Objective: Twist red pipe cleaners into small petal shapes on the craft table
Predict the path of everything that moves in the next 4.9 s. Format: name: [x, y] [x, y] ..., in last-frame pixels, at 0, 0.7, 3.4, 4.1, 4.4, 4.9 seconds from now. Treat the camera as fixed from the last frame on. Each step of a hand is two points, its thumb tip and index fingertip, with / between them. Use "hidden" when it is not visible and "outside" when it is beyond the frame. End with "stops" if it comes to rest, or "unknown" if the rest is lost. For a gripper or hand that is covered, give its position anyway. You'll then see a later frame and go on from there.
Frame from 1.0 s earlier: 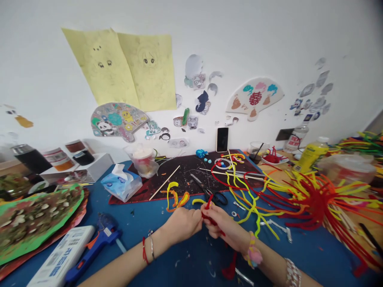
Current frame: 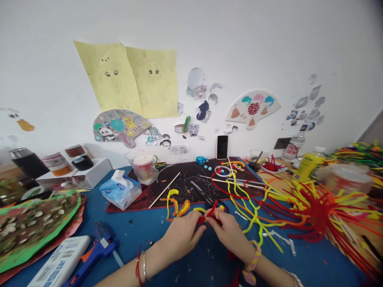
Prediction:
left hand: [202, 225]/[201, 228] [199, 227]/[198, 230] [222, 280]/[227, 263] [204, 222]/[205, 241] [205, 220]/[208, 231] [208, 223]/[206, 227]
right hand: [208, 218]/[213, 228] [204, 221]/[213, 228] [211, 213]/[218, 219] [209, 223]/[208, 227] [210, 220]/[217, 227] [213, 214]/[211, 202]

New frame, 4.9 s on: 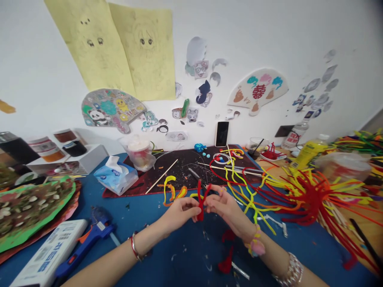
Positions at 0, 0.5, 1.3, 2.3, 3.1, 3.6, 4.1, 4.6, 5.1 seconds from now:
small red pipe cleaner bundle: [202, 203] [200, 201] [197, 206] [197, 203] [198, 205] [199, 216] [202, 215] [201, 213] [196, 207]
right hand: [209, 201]/[208, 188] [200, 210]/[201, 208] [201, 214]/[202, 215] [199, 210]/[200, 217] [206, 207]/[200, 207] [204, 209]/[200, 213] [206, 205]/[203, 207] [206, 205]/[202, 203] [204, 208]/[197, 205]

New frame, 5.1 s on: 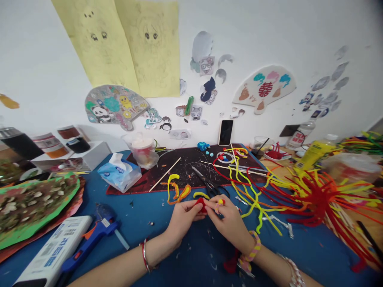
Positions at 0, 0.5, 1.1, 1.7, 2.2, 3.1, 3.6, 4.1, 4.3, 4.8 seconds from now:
small red pipe cleaner bundle: [202, 206] [203, 207] [206, 210] [205, 218] [207, 214] [208, 212] [209, 215] stops
left hand: [204, 204]/[208, 205] [208, 209]/[209, 225] [210, 213]/[207, 229] [208, 220]/[209, 228] [203, 208]/[214, 228] [211, 212]/[208, 215] [209, 213]/[209, 213] [212, 218]/[209, 215] stops
right hand: [209, 207]/[202, 204] [207, 206]/[204, 206] [207, 205]/[204, 211] [208, 214]/[204, 214] [209, 202]/[211, 212] [209, 203]/[205, 208] [208, 206]/[204, 209] [207, 209]/[206, 206] stops

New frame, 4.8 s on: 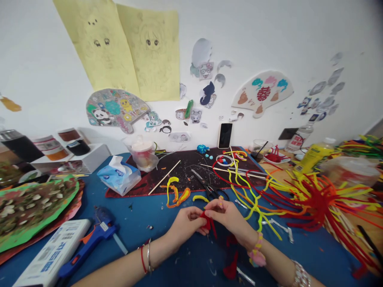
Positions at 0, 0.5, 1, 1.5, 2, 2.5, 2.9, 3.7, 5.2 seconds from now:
left hand: [208, 221]/[207, 219] [211, 221]/[209, 222] [211, 220]/[212, 231] [211, 220]/[211, 237] [208, 219]/[213, 240] [211, 217]/[215, 232] [214, 219]/[216, 234] [213, 222]/[211, 238] [208, 215]/[208, 232]
right hand: [206, 212]/[206, 210] [206, 210]/[207, 209] [208, 208]/[209, 208] [207, 207]/[206, 215] [206, 208]/[206, 216] [208, 206]/[211, 219] [207, 207]/[208, 217] [206, 209]/[206, 217] [209, 210]/[208, 212]

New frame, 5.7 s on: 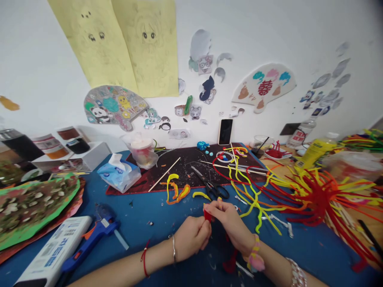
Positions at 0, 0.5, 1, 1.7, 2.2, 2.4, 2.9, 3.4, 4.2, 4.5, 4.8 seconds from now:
small red pipe cleaner bundle: [208, 215] [207, 214] [207, 205] [203, 209] [203, 216] [203, 213] [207, 216] [207, 215] [200, 205] [204, 203] [204, 203]
left hand: [211, 221]/[208, 239] [209, 218]/[210, 235] [210, 212]/[211, 228] [205, 205]/[201, 207] [204, 214]/[203, 226] [202, 212]/[201, 221] [210, 214]/[211, 225] [208, 213]/[209, 222] [200, 200]/[198, 209] [200, 203]/[205, 206] [199, 205]/[202, 190]
right hand: [206, 206]/[212, 218] [207, 204]/[209, 214] [206, 205]/[201, 214] [205, 208]/[211, 221] [205, 213]/[210, 225] [207, 206]/[210, 215] [207, 207]/[208, 214] [207, 208]/[212, 213] [207, 213]/[201, 211] [205, 207]/[203, 208] [206, 206]/[206, 212]

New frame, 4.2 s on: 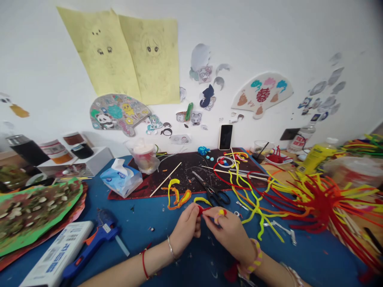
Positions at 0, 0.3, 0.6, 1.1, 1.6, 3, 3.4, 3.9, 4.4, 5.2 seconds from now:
small red pipe cleaner bundle: [201, 210] [205, 209] [205, 208] [207, 205] [207, 207] [207, 206] [210, 208] [210, 207] [207, 211] [202, 224]
left hand: [201, 205]/[199, 215] [201, 209]/[207, 211] [200, 210]/[203, 195] [199, 214]/[205, 206] [204, 208]/[205, 209] [202, 210]/[204, 211] [205, 208]/[205, 213] [201, 216]/[205, 210] [204, 209]/[204, 217] [203, 219]/[203, 228]
right hand: [208, 218]/[202, 216] [206, 213]/[204, 213] [207, 212]/[207, 217] [209, 209]/[210, 214] [207, 210]/[207, 207] [207, 212]/[207, 209] [208, 210]/[206, 207] [209, 210]/[206, 208] [210, 212]/[207, 211] [208, 228]/[211, 237]

